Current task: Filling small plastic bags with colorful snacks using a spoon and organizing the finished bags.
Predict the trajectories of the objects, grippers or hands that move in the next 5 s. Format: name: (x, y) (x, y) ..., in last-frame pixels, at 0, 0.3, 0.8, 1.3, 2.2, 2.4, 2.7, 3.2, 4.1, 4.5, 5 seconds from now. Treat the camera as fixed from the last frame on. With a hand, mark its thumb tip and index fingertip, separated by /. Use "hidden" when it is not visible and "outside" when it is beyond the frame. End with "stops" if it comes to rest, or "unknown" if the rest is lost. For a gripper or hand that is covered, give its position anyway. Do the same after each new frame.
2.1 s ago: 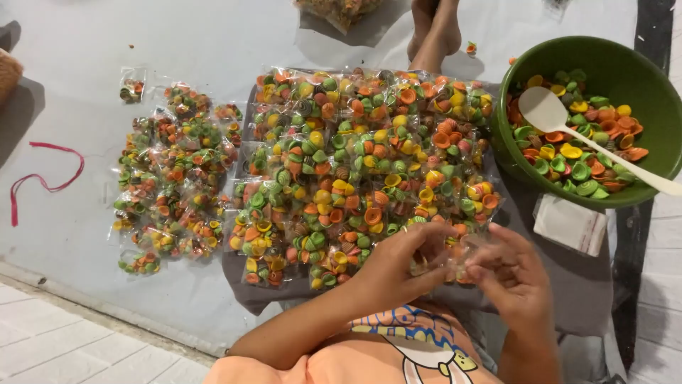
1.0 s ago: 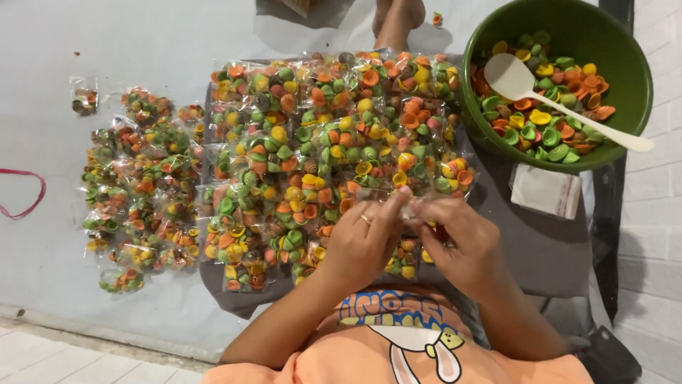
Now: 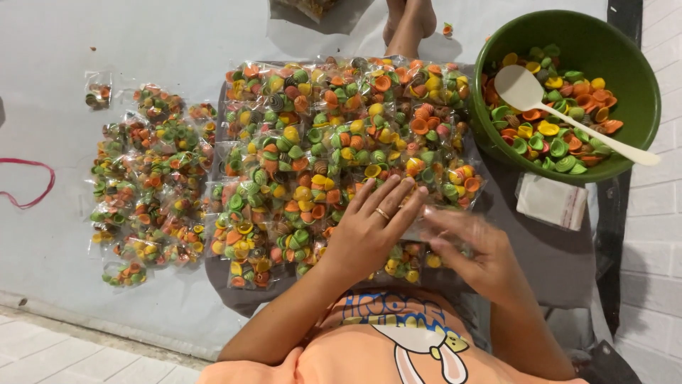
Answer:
white plastic spoon: (548, 109) (548, 109) (548, 109) (548, 109) (549, 110) (547, 112) (574, 94) (577, 99) (556, 119) (569, 118) (587, 115)
small clear plastic bag: (439, 226) (456, 221) (451, 239) (450, 247) (404, 199) (399, 200) (393, 197) (393, 198) (395, 196) (400, 195) (407, 194)
left hand: (404, 208)/(428, 189) (440, 275)/(431, 184) (443, 283)/(442, 196) (431, 263)/(433, 204) (373, 201)/(400, 218) (370, 201)/(398, 212) (366, 198)/(395, 214) (367, 197)/(395, 214) (366, 196)/(395, 211) (372, 194)/(401, 210) (380, 193)/(407, 208)
right hand: (423, 244)/(421, 218) (437, 245)/(428, 228) (434, 255)/(418, 237) (444, 269)/(422, 249) (584, 126)/(592, 110) (575, 126)/(581, 112) (605, 123)/(605, 99) (615, 104)/(612, 98) (591, 125)/(589, 117) (599, 125)/(602, 113) (626, 126)/(622, 115)

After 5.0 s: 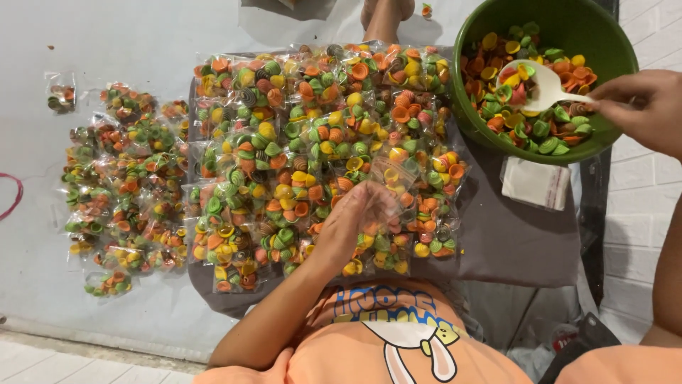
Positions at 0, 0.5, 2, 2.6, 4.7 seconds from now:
white plastic spoon: (565, 96) (577, 93) (512, 149) (495, 165) hidden
small clear plastic bag: (389, 188) (394, 187) (422, 204) (413, 246) (525, 70)
left hand: (361, 189)/(390, 203) (366, 187)/(395, 197) (400, 185)/(427, 191) (405, 211)/(429, 201) (537, 32)/(552, 39)
right hand: (603, 105)/(598, 95) (617, 101)/(610, 92) (578, 144)/(559, 140) (552, 143)/(543, 153) unknown

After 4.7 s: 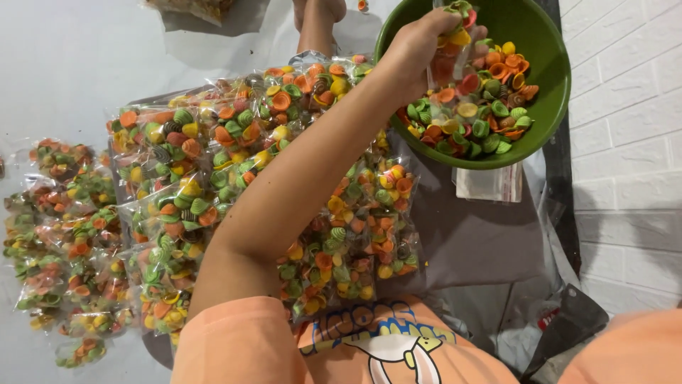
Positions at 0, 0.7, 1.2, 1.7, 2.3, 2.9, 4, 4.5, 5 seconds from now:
white plastic spoon: hidden hidden hidden (490, 70) (391, 222) (437, 126) (479, 64) (509, 79) (435, 126)
small clear plastic bag: (450, 55) (435, 51) (456, 49) (382, 153) (363, 199) (355, 190) (322, 211) (353, 208) (368, 234)
left hand: (452, 15)/(471, 19) outside/(455, 21) (450, 40)/outside (384, 213)/(395, 157) (364, 242)/(355, 183) (352, 232)/(357, 190) (298, 213)/(340, 194) (325, 206)/(365, 190) (332, 210)/(389, 208)

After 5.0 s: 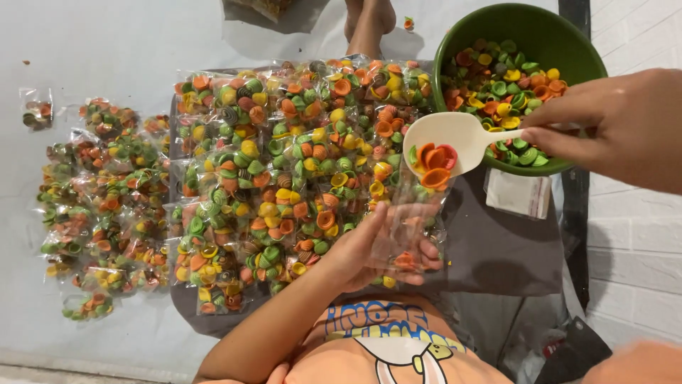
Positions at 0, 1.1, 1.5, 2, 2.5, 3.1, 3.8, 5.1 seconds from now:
white plastic spoon: (487, 138) (568, 75) (572, 80) (496, 103) (541, 105) (516, 132) (495, 129) (572, 93)
small clear plastic bag: (410, 229) (373, 194) (354, 187) (347, 187) (365, 187) (395, 196) (383, 197) (360, 185)
left hand: (381, 201)/(432, 209) (382, 238)/(386, 168) (371, 225)/(370, 179) (372, 229)/(370, 192) (379, 225)/(380, 188) (390, 235)/(392, 193) (372, 235)/(376, 190) (359, 213)/(359, 185)
right hand: (538, 133)/(541, 131) (597, 109)/(590, 94) (606, 88)/(606, 86) (526, 109)/(536, 102) (566, 113)/(581, 110) (568, 137)/(555, 125) (564, 122)/(557, 128) (601, 101)/(602, 95)

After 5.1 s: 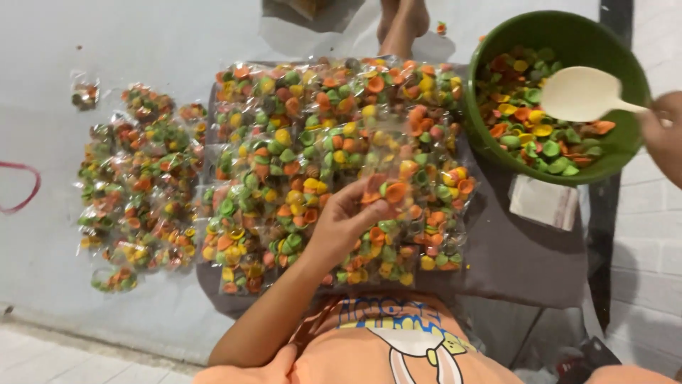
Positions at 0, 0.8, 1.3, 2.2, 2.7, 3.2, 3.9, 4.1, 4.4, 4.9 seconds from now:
white plastic spoon: (614, 102) (528, 101) (561, 102) (577, 104) (583, 105) (511, 105) stops
small clear plastic bag: (387, 179) (388, 182) (392, 184) (394, 191) (384, 186) (421, 218) (432, 264) (429, 252) (420, 223) (419, 225)
left hand: (384, 206)/(385, 179) (388, 214)/(389, 179) (390, 214)/(396, 182) (397, 220)/(391, 197) (376, 211)/(391, 171) (410, 234)/(419, 214) (410, 272)/(419, 257) (406, 256)/(408, 249) (401, 215)/(405, 206) (400, 220)/(402, 206)
right hand: (644, 113)/(646, 107) (555, 103)/(566, 100) (590, 110)/(605, 106) unknown

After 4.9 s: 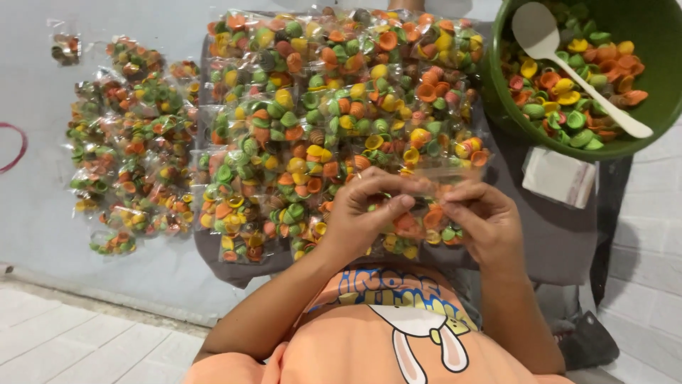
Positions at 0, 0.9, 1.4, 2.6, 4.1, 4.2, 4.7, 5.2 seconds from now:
small clear plastic bag: (432, 205) (431, 216) (418, 192) (439, 7) (463, 54) stops
small clear plastic bag: hidden hidden hidden hidden hidden (567, 175) (465, 235) (436, 204)
left hand: (414, 199)/(416, 183) (419, 228)/(424, 205) (408, 219)/(403, 169) (433, 23)/outside (282, 189)/(269, 158) (307, 188)/(292, 155) (458, 257)/(459, 192) (411, 215)/(416, 200)
right hand: (447, 206)/(453, 197) (457, 224)/(446, 217) (411, 234)/(426, 208) (477, 221)/(481, 191) (550, 190)/(574, 170) (552, 188)/(561, 177) (527, 221)/(506, 223) (433, 227)/(449, 185)

